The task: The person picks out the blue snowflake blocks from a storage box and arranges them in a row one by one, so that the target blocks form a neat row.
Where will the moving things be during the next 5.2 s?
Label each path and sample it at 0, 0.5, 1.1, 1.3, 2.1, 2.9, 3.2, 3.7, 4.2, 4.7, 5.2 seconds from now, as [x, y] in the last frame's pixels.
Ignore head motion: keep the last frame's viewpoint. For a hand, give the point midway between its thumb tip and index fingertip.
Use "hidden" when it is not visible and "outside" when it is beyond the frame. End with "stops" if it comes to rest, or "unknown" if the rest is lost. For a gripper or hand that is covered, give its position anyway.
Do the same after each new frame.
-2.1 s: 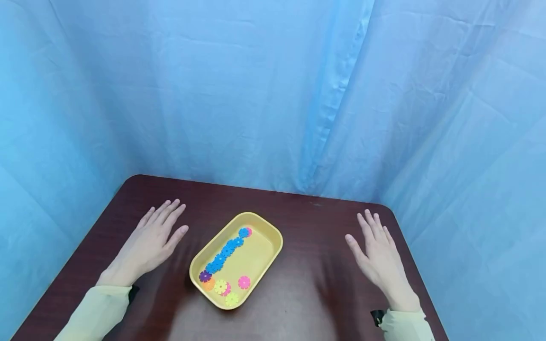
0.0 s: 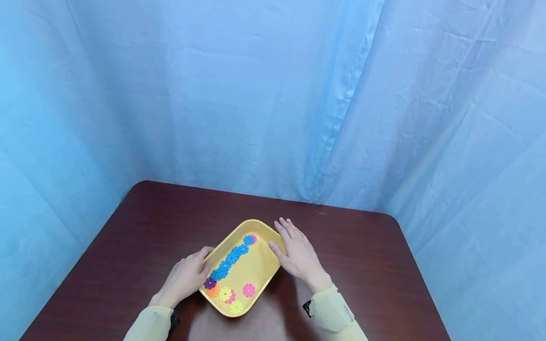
blue snowflake block: [248, 240] [248, 240] [248, 240] [248, 240] [248, 240] [247, 241] [247, 241] [247, 242] [248, 243] [252, 241] [260, 238]
right hand: [277, 232] [263, 236] [253, 235] [252, 236] [252, 236] [251, 241] [251, 243] [251, 244] [253, 245] [256, 241] [261, 238]

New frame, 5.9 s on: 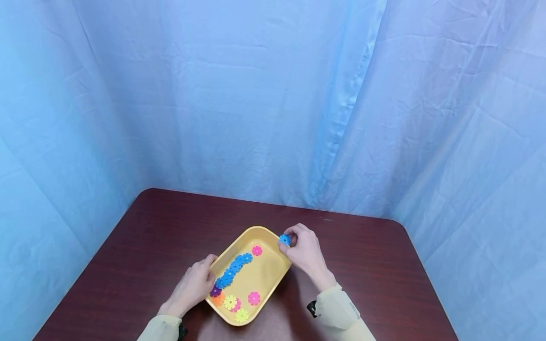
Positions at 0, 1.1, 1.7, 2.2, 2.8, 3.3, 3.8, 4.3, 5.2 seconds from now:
blue snowflake block: [285, 240] [320, 258] [314, 269] [308, 274] [307, 278] [307, 276] hidden hidden [307, 278]
right hand: [286, 239] [321, 257] [316, 268] [311, 273] [310, 275] [310, 272] [302, 261] [278, 251] [251, 255]

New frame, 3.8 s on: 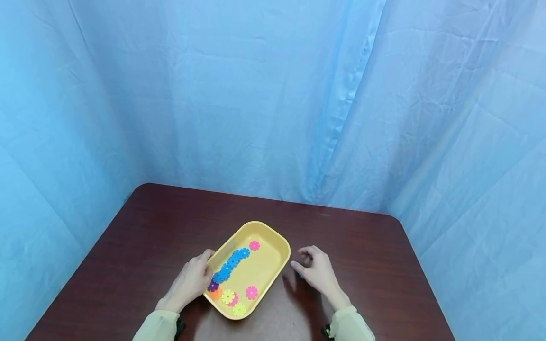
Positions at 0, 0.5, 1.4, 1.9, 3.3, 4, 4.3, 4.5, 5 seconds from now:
blue snowflake block: hidden hidden hidden [237, 257] [234, 261] [236, 258] [238, 256] [243, 253] [256, 247]
right hand: [299, 257] [276, 247] [248, 250] [239, 257] [236, 262] [241, 257] [243, 256] [247, 254] [261, 247]

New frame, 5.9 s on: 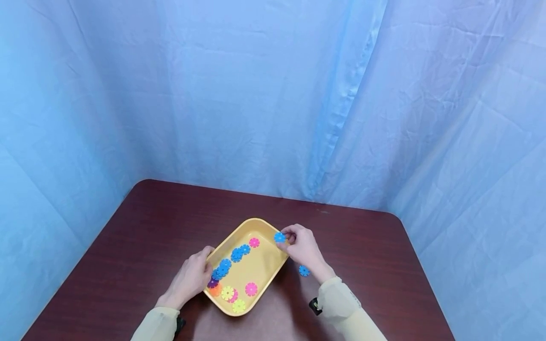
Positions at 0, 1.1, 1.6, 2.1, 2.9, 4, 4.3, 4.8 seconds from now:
blue snowflake block: [280, 238] [310, 250] [314, 256] [316, 262] [317, 270] stops
right hand: [284, 239] [313, 251] [318, 256] [320, 262] [320, 269] [321, 265] [320, 255] [307, 240]

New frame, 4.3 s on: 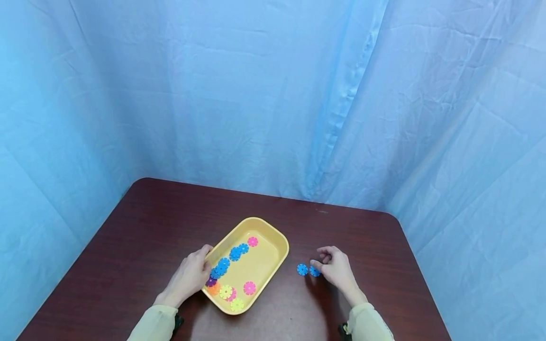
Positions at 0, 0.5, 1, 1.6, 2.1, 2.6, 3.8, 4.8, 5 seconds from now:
right hand: [318, 255] [305, 239] [282, 233] [260, 238] [248, 241] [243, 247] [238, 251] [242, 249] [243, 247]

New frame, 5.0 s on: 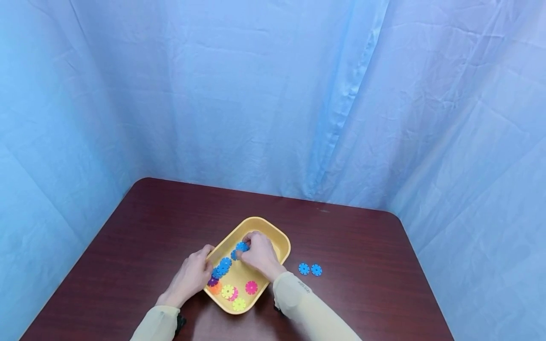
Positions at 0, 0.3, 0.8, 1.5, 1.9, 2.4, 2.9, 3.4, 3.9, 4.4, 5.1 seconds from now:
blue snowflake block: [242, 247] [245, 246] [254, 242] [274, 238] [285, 237] [303, 242] [318, 248] [327, 256] [330, 263] [330, 267] [329, 269]
right hand: [245, 247] [248, 246] [257, 242] [277, 238] [288, 238] [306, 242] [321, 247] [330, 255] [332, 261] [332, 266] [332, 268]

